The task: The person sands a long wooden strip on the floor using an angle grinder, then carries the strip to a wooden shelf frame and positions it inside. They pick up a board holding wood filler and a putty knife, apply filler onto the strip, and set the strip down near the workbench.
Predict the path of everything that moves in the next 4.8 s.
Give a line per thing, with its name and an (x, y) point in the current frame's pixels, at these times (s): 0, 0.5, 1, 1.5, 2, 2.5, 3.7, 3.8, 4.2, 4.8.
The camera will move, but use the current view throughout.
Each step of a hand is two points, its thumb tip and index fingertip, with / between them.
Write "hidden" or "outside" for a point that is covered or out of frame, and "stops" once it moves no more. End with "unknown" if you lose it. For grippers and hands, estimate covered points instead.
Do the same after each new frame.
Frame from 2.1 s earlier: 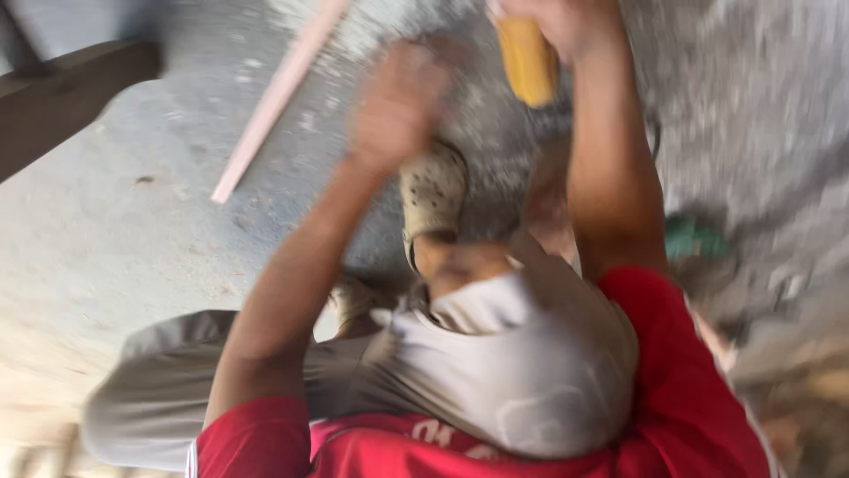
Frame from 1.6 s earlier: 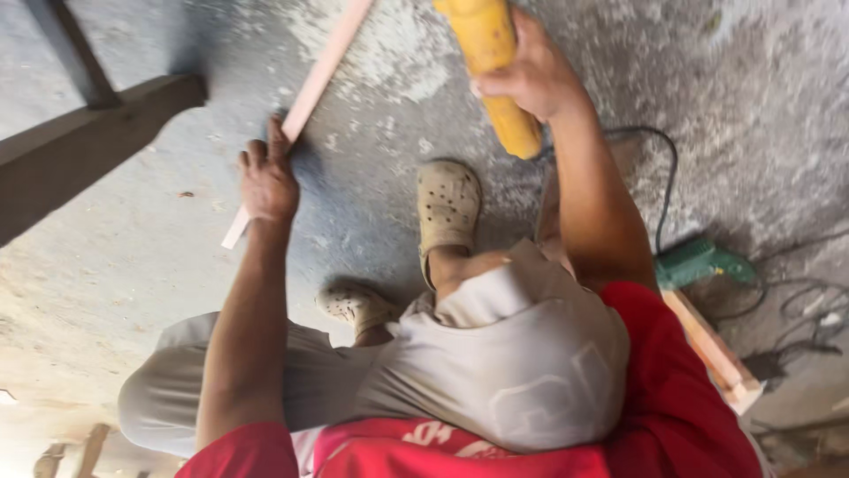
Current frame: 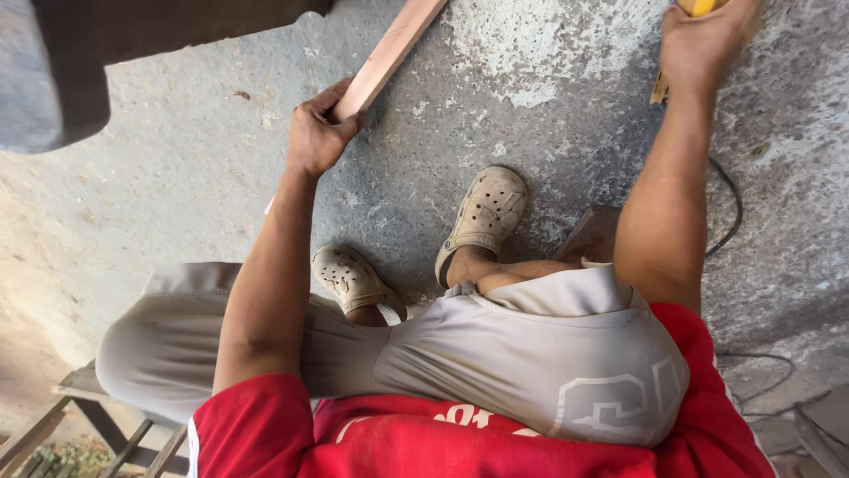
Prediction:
long wooden strip: (385, 60) (380, 49) outside outside outside outside outside outside outside outside
left hand: (359, 121)/(351, 85) (369, 110)/(357, 72) (429, 133)/(403, 91) outside unknown

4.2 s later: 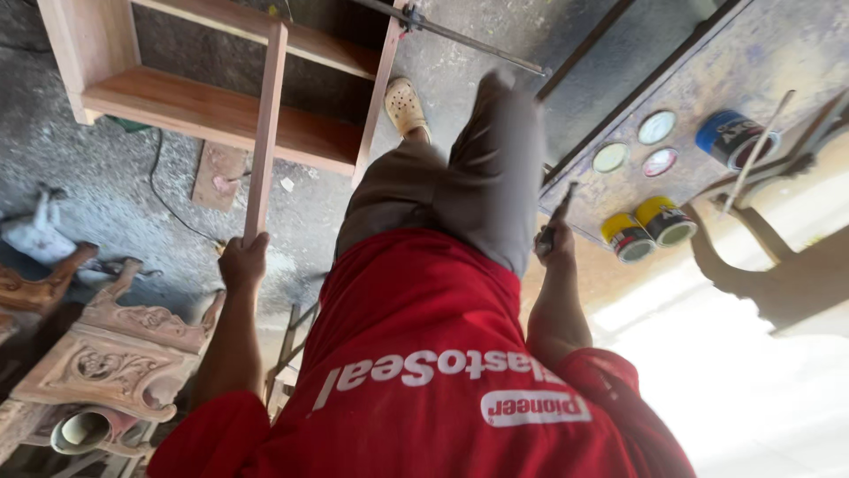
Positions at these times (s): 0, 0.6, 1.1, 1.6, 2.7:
long wooden strip: (263, 166) (288, 168) (412, 238) (439, 159) outside
claw hammer: (558, 216) outside outside outside hidden
left hand: (269, 228)/(250, 243) (324, 202)/(324, 222) (437, 228)/(454, 246) (474, 145)/(492, 166) outside
right hand: (552, 210)/(545, 213) outside outside outside outside

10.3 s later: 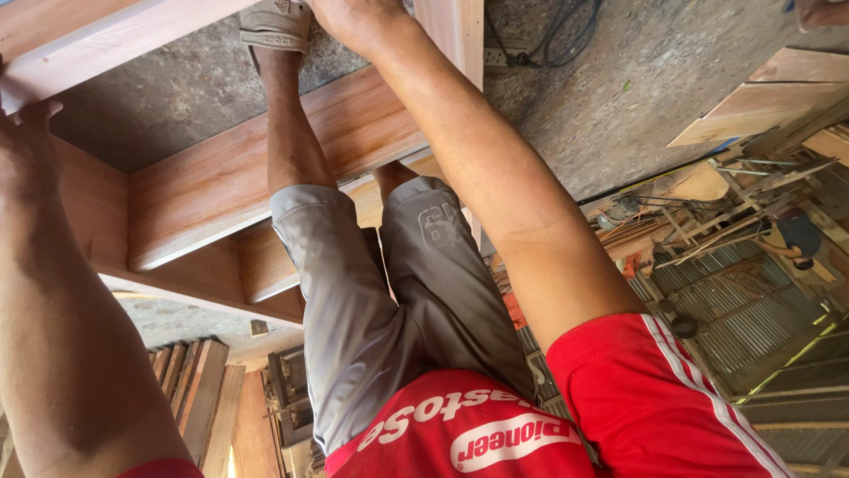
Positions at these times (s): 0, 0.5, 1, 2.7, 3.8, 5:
long wooden strip: (146, 40) (135, 34) (151, 79) (605, 334) (699, 438) outside
left hand: (41, 84)/(14, 54) (50, 103)/outside (63, 149)/(18, 114) outside (568, 393)/(616, 379) outside

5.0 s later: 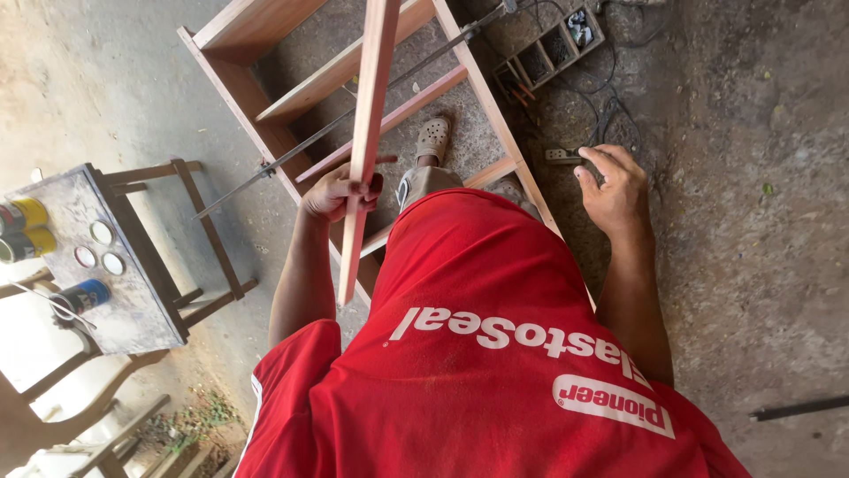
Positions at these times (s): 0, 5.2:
long wooden strip: (369, 119) (393, 127)
left hand: (364, 194)/(390, 162) (386, 146)/(378, 132)
right hand: (578, 168)/(585, 147) (416, 107)/(421, 100)

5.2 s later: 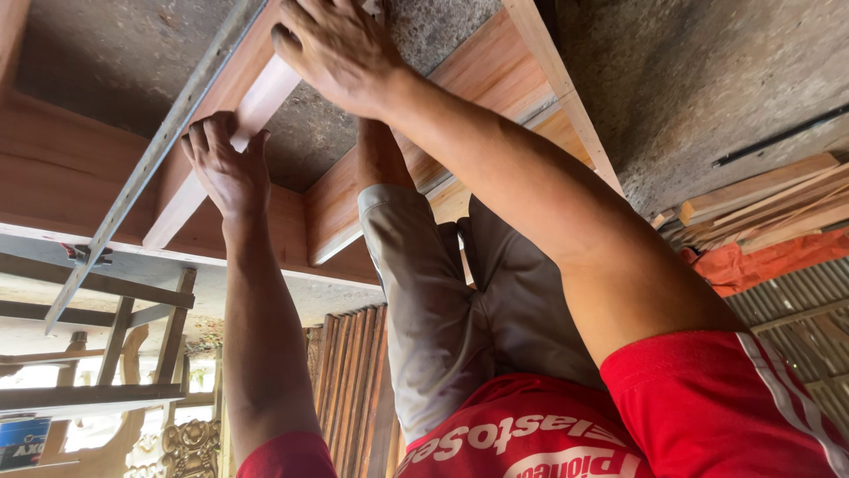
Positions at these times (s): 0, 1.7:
long wooden strip: (261, 104) (305, 73)
left hand: (267, 136)/(234, 123) (317, 120)/(288, 82)
right hand: (286, 37)/(288, 6) (381, 25)/(345, 20)

